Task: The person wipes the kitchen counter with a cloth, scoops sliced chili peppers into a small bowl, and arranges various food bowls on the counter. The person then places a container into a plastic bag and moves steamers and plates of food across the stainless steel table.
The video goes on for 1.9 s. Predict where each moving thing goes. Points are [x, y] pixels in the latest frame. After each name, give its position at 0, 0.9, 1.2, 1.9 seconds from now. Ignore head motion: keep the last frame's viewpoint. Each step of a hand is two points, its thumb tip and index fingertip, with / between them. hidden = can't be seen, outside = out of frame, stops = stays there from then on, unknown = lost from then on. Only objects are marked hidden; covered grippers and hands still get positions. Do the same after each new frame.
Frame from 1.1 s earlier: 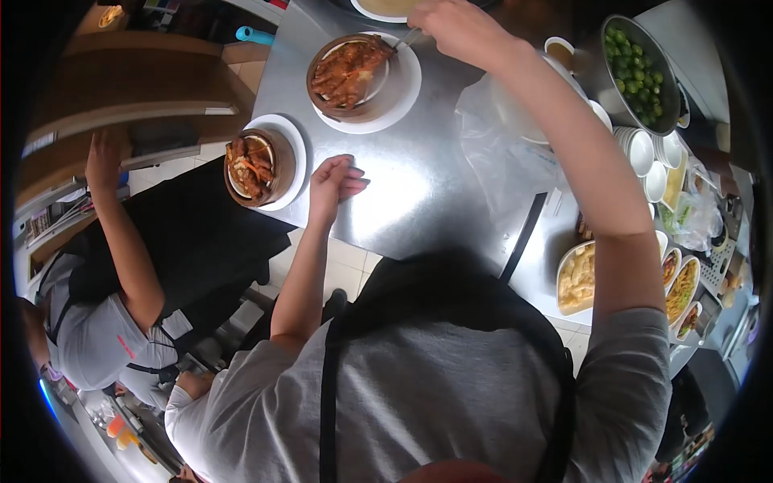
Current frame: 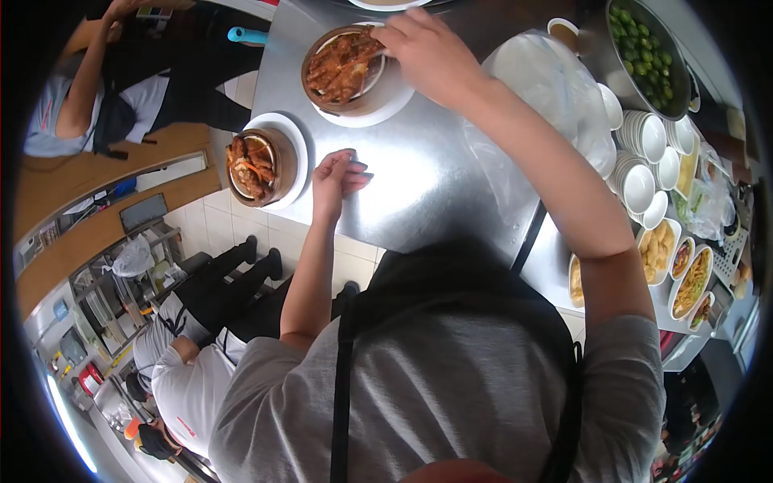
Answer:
metal spoon: [379, 52] [742, 281] [726, 329] hidden
left hand: [344, 153]/[354, 151] [344, 148]/[349, 145] [353, 169]/[353, 163] [386, 199]/[382, 193]
right hand: [400, 38]/[382, 20] [733, 290]/[738, 287] [723, 333]/[723, 335] [707, 310]/[712, 307]

